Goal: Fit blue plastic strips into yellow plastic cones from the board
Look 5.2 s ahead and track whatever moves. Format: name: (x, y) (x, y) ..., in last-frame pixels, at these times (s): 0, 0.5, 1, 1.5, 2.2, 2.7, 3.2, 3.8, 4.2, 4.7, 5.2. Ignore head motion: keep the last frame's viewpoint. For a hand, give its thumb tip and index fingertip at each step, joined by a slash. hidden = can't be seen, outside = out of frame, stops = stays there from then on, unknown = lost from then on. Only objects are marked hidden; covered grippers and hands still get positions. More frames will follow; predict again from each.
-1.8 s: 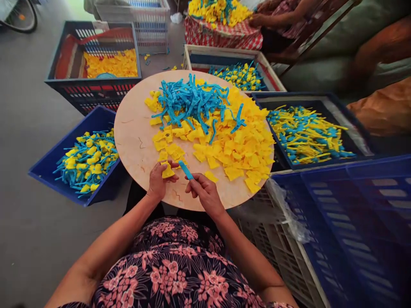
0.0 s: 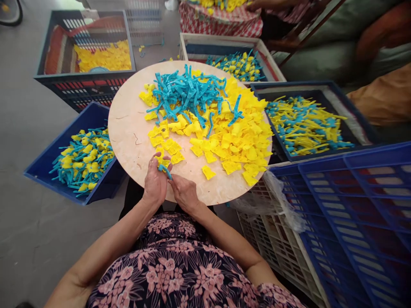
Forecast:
yellow plastic cone piece: (162, 163) (169, 168) (170, 168) (168, 165) stops
blue plastic strip: (166, 172) (172, 191) (171, 190) (171, 186) stops
blue plastic strip: hidden hidden hidden (185, 158) (206, 171) (198, 171) (181, 167) (177, 169) stops
left hand: (157, 157)/(159, 155) (173, 169)/(171, 162) (172, 170)/(172, 162) (170, 165)/(171, 161) stops
right hand: (168, 180)/(165, 182) (195, 142)/(192, 141) (202, 119)/(200, 115) (188, 163)/(184, 162) (206, 172)/(197, 169) (198, 173)/(199, 170) (188, 170)/(185, 168) (182, 175)/(180, 173) (181, 176)/(179, 173) (178, 175)/(176, 171) (179, 174)/(175, 167)

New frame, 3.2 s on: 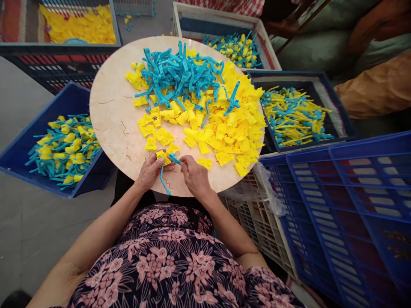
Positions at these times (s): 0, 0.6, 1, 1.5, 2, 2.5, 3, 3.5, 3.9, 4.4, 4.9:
blue plastic strip: (175, 159) (171, 160) (170, 160) (168, 160) (168, 160) (166, 157) (175, 175) (176, 175) (174, 177) (178, 182) hidden
yellow plastic cone piece: (205, 163) (205, 163) (205, 163) (205, 163) (205, 163) (205, 163) (206, 162) (187, 157) (185, 159) (165, 158) (159, 158)
left hand: (167, 158)/(166, 151) (167, 158)/(167, 153) (167, 158)/(166, 154) (165, 158)/(164, 153) (166, 156)/(165, 153) (169, 157)/(164, 153) (172, 159)/(167, 154) (171, 159)/(168, 155) (169, 159)/(167, 155) (163, 153)/(165, 152) (145, 143)/(168, 148)
right hand: (182, 162)/(179, 160) (176, 167)/(173, 165) (175, 167)/(172, 165) (172, 167)/(169, 162) (173, 165)/(168, 158) (168, 168)/(166, 162) (206, 165)/(205, 160) (186, 159)/(189, 152) (187, 162)/(186, 156) (166, 162)/(168, 157) (162, 164)/(164, 153)

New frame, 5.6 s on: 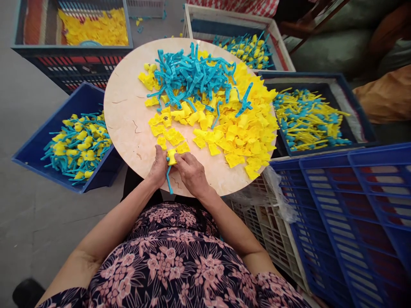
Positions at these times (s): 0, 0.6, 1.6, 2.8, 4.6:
yellow plastic cone piece: (169, 156) (170, 155) (172, 162) (174, 171) hidden
blue plastic strip: (168, 179) (168, 179) (176, 186) hidden hidden
blue plastic strip: hidden (188, 185) (184, 174) (187, 180) hidden
yellow plastic cone piece: (172, 157) (172, 157) (175, 164) (179, 173) hidden
left hand: (157, 141)/(181, 147) (176, 153)/(177, 152) (175, 168)/(180, 156) (181, 179)/(187, 165) (86, 131)/(63, 123)
right hand: (176, 164)/(171, 155) (175, 160)/(170, 156) (170, 174)/(175, 171) (172, 187)/(169, 170) (202, 164)/(200, 157)

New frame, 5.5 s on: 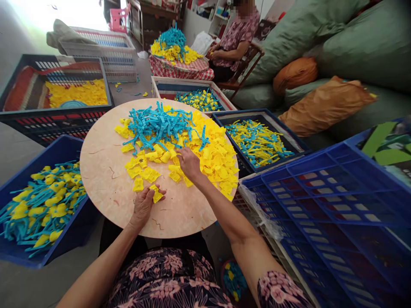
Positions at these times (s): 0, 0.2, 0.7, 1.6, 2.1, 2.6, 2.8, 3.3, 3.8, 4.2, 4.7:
yellow plastic cone piece: (156, 193) (155, 195) (152, 191) (139, 206) (144, 202) (143, 204) (144, 202) (141, 201) stops
blue plastic strip: hidden hidden (165, 178) (163, 189) (150, 211) (156, 208) (152, 212) stops
left hand: (153, 188)/(158, 186) (154, 188)/(158, 187) (148, 184)/(154, 184) (135, 195)/(142, 195) (137, 194)/(148, 192) stops
right hand: (178, 155)/(174, 154) (178, 147)/(175, 148) (167, 192)/(170, 189) (161, 201)/(160, 201) (152, 218)/(152, 214) (156, 216)/(155, 217) (154, 218)/(151, 220) (153, 217)/(151, 217) stops

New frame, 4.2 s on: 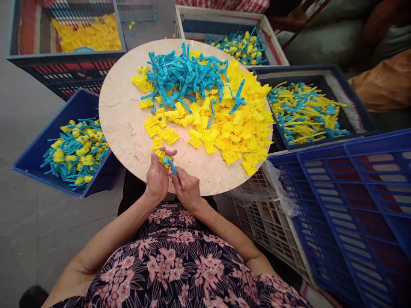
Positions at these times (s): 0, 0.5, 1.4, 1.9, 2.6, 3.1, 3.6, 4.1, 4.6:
yellow plastic cone piece: (162, 157) (164, 155) (169, 155) (170, 157) stops
blue plastic strip: (171, 166) (172, 167) (174, 177) (173, 179) (174, 178) (176, 178) (174, 183) (171, 188) (170, 185)
blue plastic strip: (211, 114) (211, 114) (211, 114) (212, 104) (181, 159) (180, 160) (177, 161) (185, 179) (186, 176)
left hand: (153, 150)/(164, 150) (154, 149)/(166, 148) (173, 155)/(170, 148) (173, 155)/(172, 148) (176, 155)/(176, 151) (178, 156)/(176, 152) (180, 156)/(175, 152) stops
right hand: (171, 173)/(169, 172) (172, 174)/(169, 173) (196, 146)/(193, 144) (216, 109)/(215, 110) (185, 164)/(182, 162) (184, 168)/(179, 161) (183, 169)/(178, 162) (192, 133)/(187, 129) (223, 151)/(220, 148)

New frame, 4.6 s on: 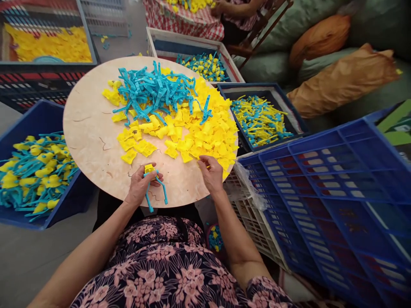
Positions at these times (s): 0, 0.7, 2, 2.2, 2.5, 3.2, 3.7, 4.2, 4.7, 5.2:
yellow plastic cone piece: (149, 169) (147, 166) (145, 168) (143, 169) (143, 168) (146, 168) (144, 169) (147, 177) (153, 190) (42, 186)
blue plastic strip: (148, 199) (148, 196) (147, 191) (150, 191) (151, 193) (148, 193) (141, 192) (145, 198) (108, 205) (65, 212)
blue plastic strip: (163, 188) (162, 185) hidden hidden hidden hidden hidden (156, 184) (159, 194) (79, 189)
yellow plastic cone piece: hidden hidden (151, 168) (148, 169) (147, 170) (149, 169) (146, 171) (151, 180) (155, 190) (49, 187)
left hand: (158, 171)/(155, 164) (157, 169)/(153, 163) (142, 161)/(150, 164) (131, 158)/(149, 161) (128, 159)/(149, 163) (151, 163)/(152, 166) (146, 162)/(151, 165) (151, 181)/(156, 171) (159, 196)/(161, 184) (26, 175)/(42, 173)
right hand: (197, 160)/(195, 157) (178, 166)/(169, 169) (151, 175)/(153, 167) (148, 175)/(152, 168) (146, 177)/(151, 170) (151, 174)/(150, 165) (153, 170)/(149, 171) (144, 191)/(148, 184) (149, 200)/(146, 187) (167, 182)/(165, 172)

